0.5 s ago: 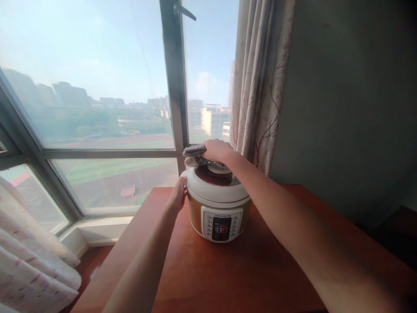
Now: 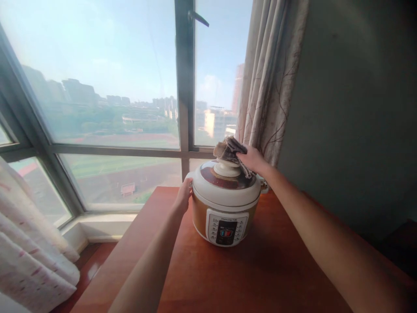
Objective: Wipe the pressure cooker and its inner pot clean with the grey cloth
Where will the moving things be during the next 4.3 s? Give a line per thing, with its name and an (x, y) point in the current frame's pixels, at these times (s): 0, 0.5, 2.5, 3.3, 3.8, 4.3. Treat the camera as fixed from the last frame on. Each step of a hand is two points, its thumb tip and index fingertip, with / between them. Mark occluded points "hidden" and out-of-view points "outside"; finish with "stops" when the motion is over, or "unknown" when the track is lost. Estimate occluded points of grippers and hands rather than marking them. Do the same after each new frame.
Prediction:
grey cloth: (229, 152) (220, 167) (235, 155) (240, 184) (252, 171) (248, 168)
right hand: (237, 153)/(234, 150) (224, 178)/(215, 162) (238, 159)/(239, 157) (251, 199)/(236, 179) (255, 174)/(248, 169) (253, 176)/(243, 170)

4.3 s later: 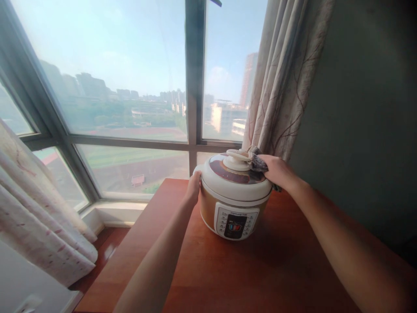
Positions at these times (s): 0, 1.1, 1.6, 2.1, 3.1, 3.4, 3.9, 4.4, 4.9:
grey cloth: (258, 163) (228, 177) (226, 166) (239, 189) (266, 174) (263, 165) (263, 175) (256, 182) (257, 165)
right hand: (263, 171)/(253, 165) (225, 184)/(213, 174) (207, 165)/(204, 164) (241, 199)/(228, 185) (264, 178)/(260, 163) (258, 162)/(255, 158) (266, 184)/(257, 168) (259, 197)/(251, 175) (257, 166)/(248, 159)

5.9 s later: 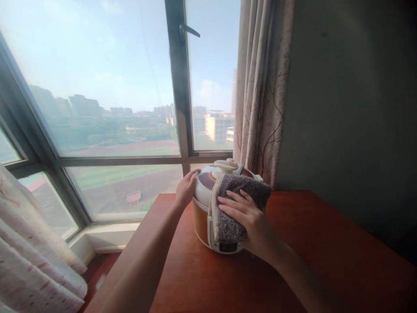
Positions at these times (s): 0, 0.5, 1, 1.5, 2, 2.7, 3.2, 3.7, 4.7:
grey cloth: (236, 203) (244, 188) (252, 171) (252, 190) (218, 201) (219, 192) (239, 220) (251, 174) (237, 158)
right hand: (237, 228)/(218, 208) (246, 194)/(237, 180) (249, 173)/(245, 168) (249, 197)/(245, 186) (204, 217)/(196, 202) (213, 206)/(208, 190) (239, 236)/(232, 218) (244, 176)/(242, 167) (231, 156)/(231, 154)

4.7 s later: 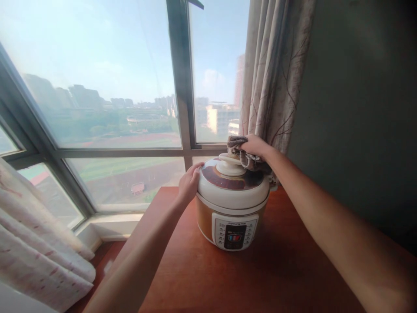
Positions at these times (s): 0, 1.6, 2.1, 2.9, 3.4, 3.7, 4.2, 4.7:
grey cloth: (242, 150) hidden (230, 151) (252, 154) (195, 158) (210, 152) (253, 150) (262, 170)

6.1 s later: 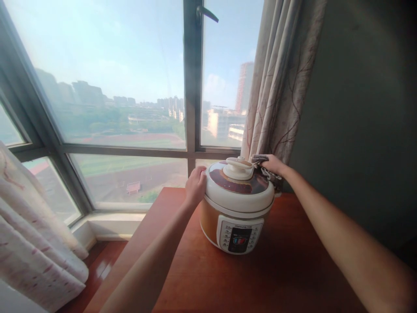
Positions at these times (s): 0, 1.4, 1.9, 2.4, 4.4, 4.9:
grey cloth: (263, 166) (228, 172) (188, 175) (214, 166) (208, 185) (217, 159)
left hand: (202, 172)/(208, 171) (215, 177)/(229, 175) (175, 158)/(183, 157) (213, 177)/(216, 167) (217, 201)/(214, 181) (225, 162)/(223, 161)
right hand: (252, 160)/(253, 156) (220, 164)/(219, 152) (227, 148)/(223, 145) (232, 159)/(230, 162) (259, 171)/(253, 175) (260, 171)/(253, 173)

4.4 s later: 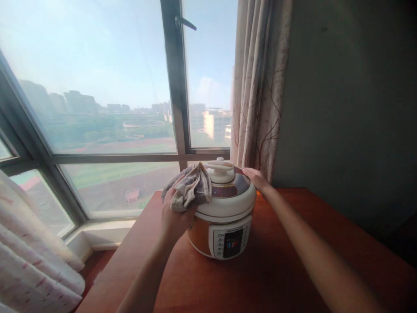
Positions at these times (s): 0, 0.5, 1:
grey cloth: (189, 186) (202, 161) hidden
left hand: (198, 201)/(196, 182) (210, 163)/(209, 163) unknown

